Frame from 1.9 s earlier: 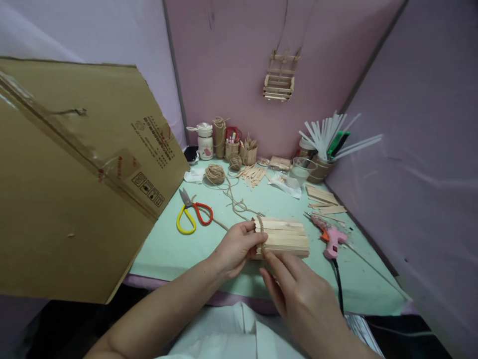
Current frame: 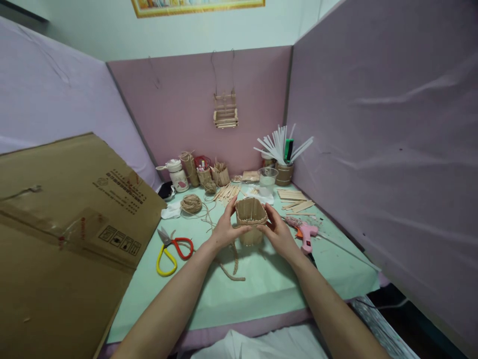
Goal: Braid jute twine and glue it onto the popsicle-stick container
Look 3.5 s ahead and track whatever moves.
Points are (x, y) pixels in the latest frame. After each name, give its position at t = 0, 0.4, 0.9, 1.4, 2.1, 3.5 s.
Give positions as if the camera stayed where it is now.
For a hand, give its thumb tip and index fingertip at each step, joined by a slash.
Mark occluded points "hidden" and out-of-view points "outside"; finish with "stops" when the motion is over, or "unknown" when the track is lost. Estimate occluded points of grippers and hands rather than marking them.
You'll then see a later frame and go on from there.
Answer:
braided jute twine: (235, 249) (240, 248) (239, 247) (239, 246) (238, 239) (237, 235)
left hand: (251, 228)/(237, 196) (249, 223)/(237, 198) (243, 223)/(234, 201) (241, 220)/(239, 221) (242, 215)/(241, 216) (246, 210)/(248, 208)
right hand: (259, 223)/(264, 202) (257, 221)/(266, 202) (258, 219)/(265, 204) (260, 217)/(267, 205) (260, 218)/(267, 204) (259, 210)/(254, 207)

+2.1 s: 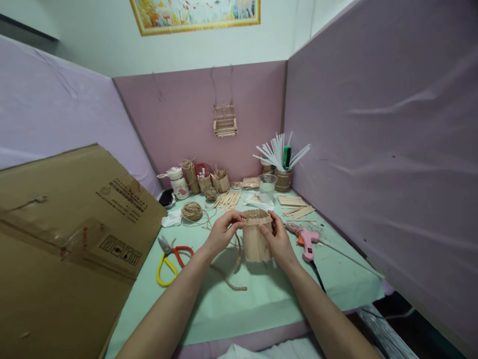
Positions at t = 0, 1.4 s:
left hand: (242, 223)/(242, 223) (246, 217)/(248, 215)
right hand: (261, 225)/(267, 210) (260, 217)/(255, 214)

